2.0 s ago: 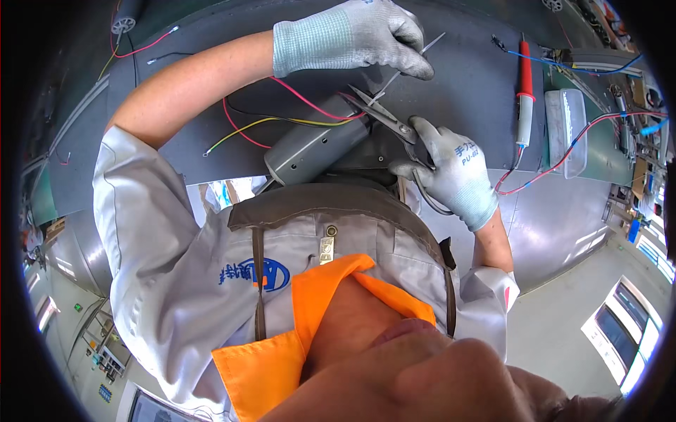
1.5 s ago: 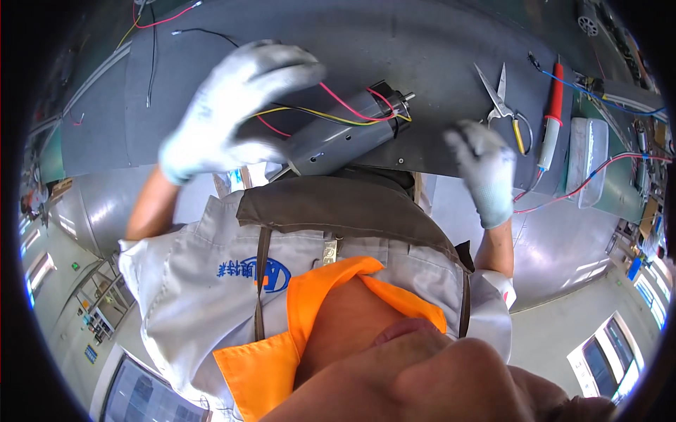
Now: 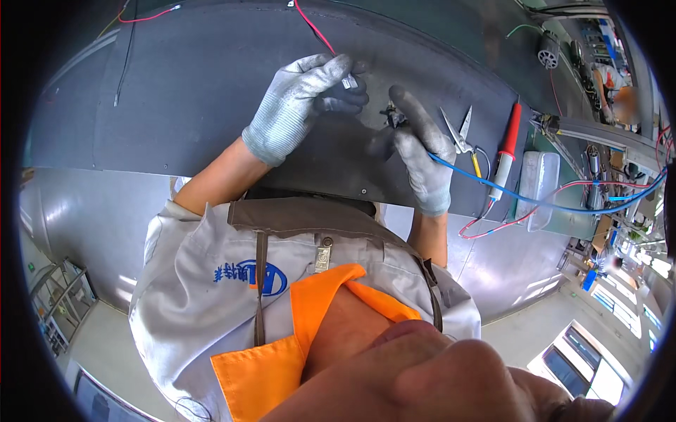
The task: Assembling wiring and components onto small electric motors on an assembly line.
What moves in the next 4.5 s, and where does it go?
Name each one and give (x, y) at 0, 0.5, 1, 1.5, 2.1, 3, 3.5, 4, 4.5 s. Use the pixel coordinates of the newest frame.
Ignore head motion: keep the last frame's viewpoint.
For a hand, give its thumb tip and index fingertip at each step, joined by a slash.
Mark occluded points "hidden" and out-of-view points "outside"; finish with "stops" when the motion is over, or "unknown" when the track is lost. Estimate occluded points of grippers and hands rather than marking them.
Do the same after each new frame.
grey cylindrical motor with wires: (547, 51) (547, 51) (547, 51) (547, 51) (547, 51) (547, 51) (547, 51) (547, 51) (528, 23)
red and white test probe: (507, 153) (507, 153) (507, 153) (507, 153) (501, 126) (432, 27) (516, 157) stops
blue test lead with black connector: (395, 116) (381, 114) (384, 115) (389, 113) (375, 97) (364, 94) (389, 113) (508, 95) (521, 106)
left hand: (341, 61)/(357, 69) (360, 69)/(372, 77) (360, 73)/(375, 76) (369, 88)/(382, 91) (338, 69)/(361, 73) (333, 76)/(352, 78) (336, 63)/(345, 78) (292, 112)/(310, 94) (449, 184)/(481, 167)
right hand: (395, 136)/(393, 98) (395, 125)/(393, 76) (393, 131)/(394, 78) (394, 119)/(400, 76) (492, 151)/(513, 138) (440, 62)/(450, 37) (419, 141)/(426, 112) (504, 102)/(509, 95) (516, 37)/(534, 30)

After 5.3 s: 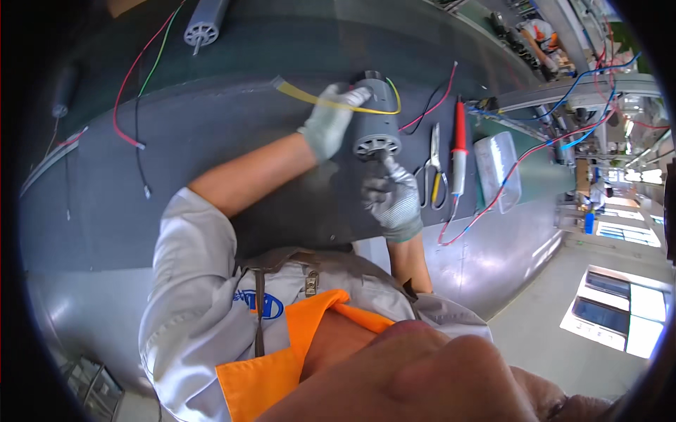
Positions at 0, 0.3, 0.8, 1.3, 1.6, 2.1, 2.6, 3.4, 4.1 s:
grey cylindrical motor with wires: (375, 116) (280, 167) (262, 185) (255, 196) (248, 190) (261, 190) (273, 208) (281, 211) (280, 218)
white cable tie: hidden hidden hidden hidden hidden hidden hidden (515, 138) (273, 183)
left hand: (363, 91)/(364, 87) (227, 165)/(226, 163) (193, 230)/(203, 217) (206, 187)/(216, 193) (229, 141)/(223, 162) (251, 138)/(232, 154) (267, 159)/(255, 166) (282, 160)/(252, 174) (268, 170)/(251, 202)
right hand: (395, 159)/(386, 156) (319, 198)/(302, 201) (295, 230)/(297, 228) (273, 167)/(266, 134) (205, 303)/(200, 294) (490, 127)/(493, 125) (486, 142)/(487, 138) (507, 139)/(506, 134) (299, 220)/(288, 212)

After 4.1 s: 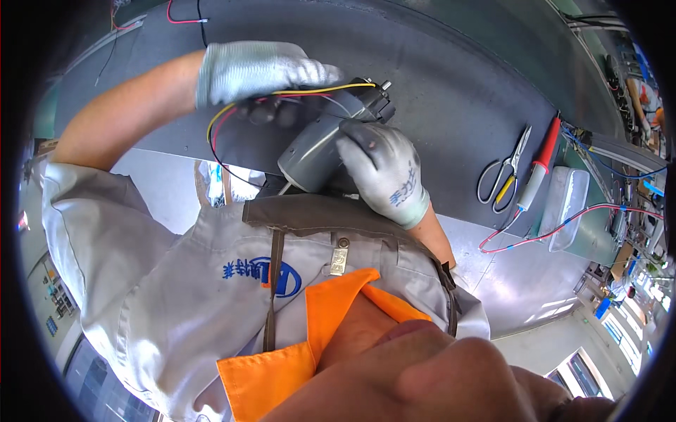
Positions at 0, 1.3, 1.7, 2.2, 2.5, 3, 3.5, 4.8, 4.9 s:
grey cylindrical motor with wires: (327, 142) (345, 164) (357, 162) (352, 166) (341, 169) (350, 165) (356, 161) (409, 10) hidden
scissors with yellow grip: (512, 164) (512, 164) (512, 164) (512, 164) (512, 164) (514, 161) (483, 192) (484, 174) (484, 174)
white cable tie: (336, 103) (411, 127) (419, 128) (438, 112) (423, 142) (457, 117) (436, 104) hidden hidden
left hand: (336, 87)/(302, 115) (399, 116)/(409, 109) (387, 125)/(405, 100) (397, 143)/(390, 135) (364, 152)/(393, 142) (390, 146)/(404, 125) (444, 97)/(439, 106) outside outside
right hand: (349, 157)/(341, 142) (416, 124)/(407, 99) (432, 131)/(429, 132) (461, 103)/(446, 101) (450, 148)/(430, 145) (498, 168)/(510, 159) (462, 223)/(482, 205) (432, 27)/(424, 17) (480, 61)/(475, 48)

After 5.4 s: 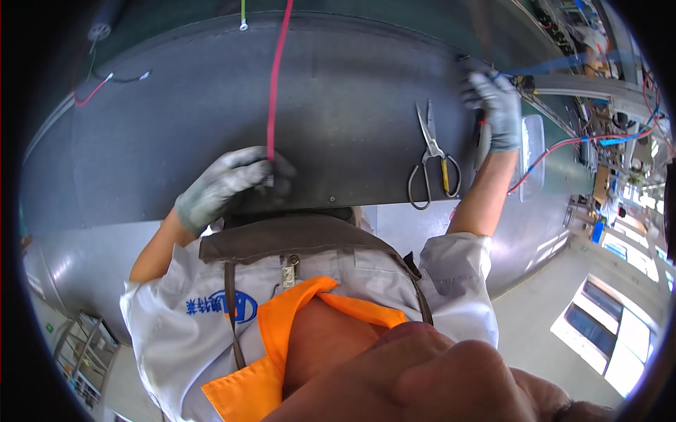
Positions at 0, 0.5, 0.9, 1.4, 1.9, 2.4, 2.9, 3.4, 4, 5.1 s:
red and white test probe: (483, 132) (483, 132) (483, 132) (483, 132) (483, 110) (345, 23) (491, 110) (503, 144) stops
blue test lead with black connector: (468, 65) (352, 133) (344, 129) (341, 135) (327, 128) (326, 123) (330, 123) (360, 120) hidden (468, 56)
left hand: (272, 159)/(285, 158) (314, 94)/(335, 94) (320, 94)/(343, 94) (318, 101)/(344, 107) (293, 96)/(316, 92) (292, 92)/(320, 88) (296, 93)/(323, 99) (172, 90)/(151, 82) (347, 119)/(364, 102) (317, 136)/(331, 121)
right hand: (475, 80)/(471, 75) (371, 143)/(367, 103) (366, 144)/(364, 97) (345, 142)/(355, 93) (476, 132)/(497, 116) (367, 45)/(371, 23) (473, 131)/(493, 113) (394, 167)/(398, 141) (255, 151)/(241, 128) (322, 127)/(332, 87)

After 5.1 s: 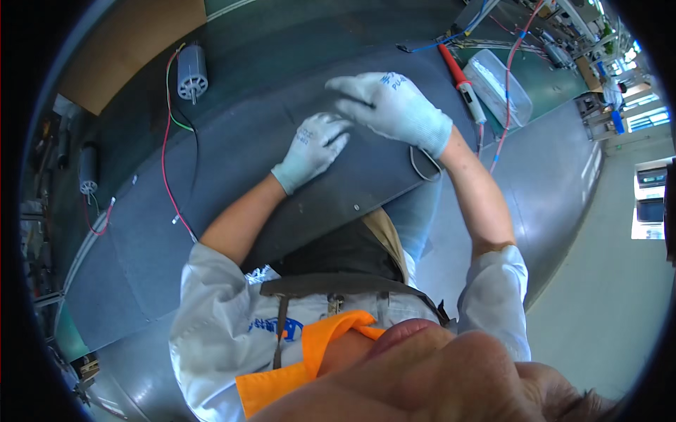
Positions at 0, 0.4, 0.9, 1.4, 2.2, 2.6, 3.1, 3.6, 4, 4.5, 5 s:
left hand: (344, 138)/(347, 126) (331, 128)/(336, 120) (333, 129)/(340, 119) (340, 129)/(344, 121) (343, 131)/(349, 120) (345, 129)/(350, 121) (349, 79)/(348, 70) (354, 82)/(355, 73) (355, 86)/(358, 74) (377, 79)/(377, 66) (353, 63)/(345, 47)
right hand: (343, 106)/(337, 91) (356, 85)/(351, 70) (389, 64)/(386, 53) (393, 64)/(391, 54) (400, 63)/(397, 54) (397, 65)/(394, 55) (387, 53)/(383, 46) (417, 11)/(424, 9) outside (404, 4)/(403, 6) (396, 76)/(394, 82)

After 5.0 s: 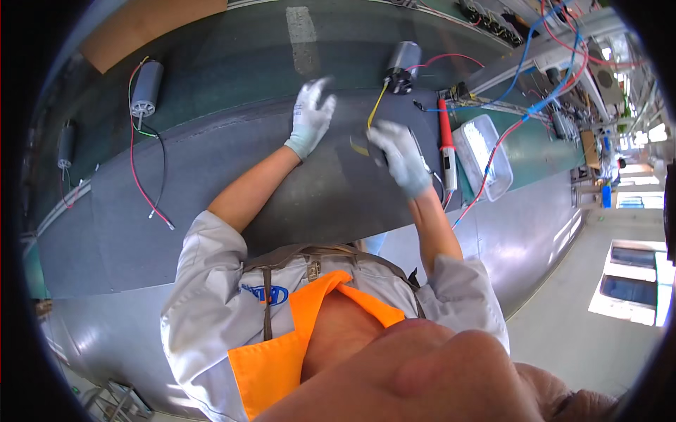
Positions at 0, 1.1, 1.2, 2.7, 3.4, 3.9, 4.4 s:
grey cylindrical motor with wires: (402, 66) (382, 164) (383, 167) (360, 179) (326, 174) stops
left hand: (333, 100)/(330, 79) (344, 146)/(349, 109) (342, 146)/(349, 109) (297, 159)/(289, 163) (303, 165)/(282, 145) (304, 147)/(298, 156) (292, 147)/(288, 144)
right hand: (370, 134)/(368, 138) (323, 194)/(330, 195) (328, 196)/(333, 195) (341, 179)/(337, 166) (373, 189)/(366, 182) (250, 223)/(255, 216) (455, 130)/(455, 125)

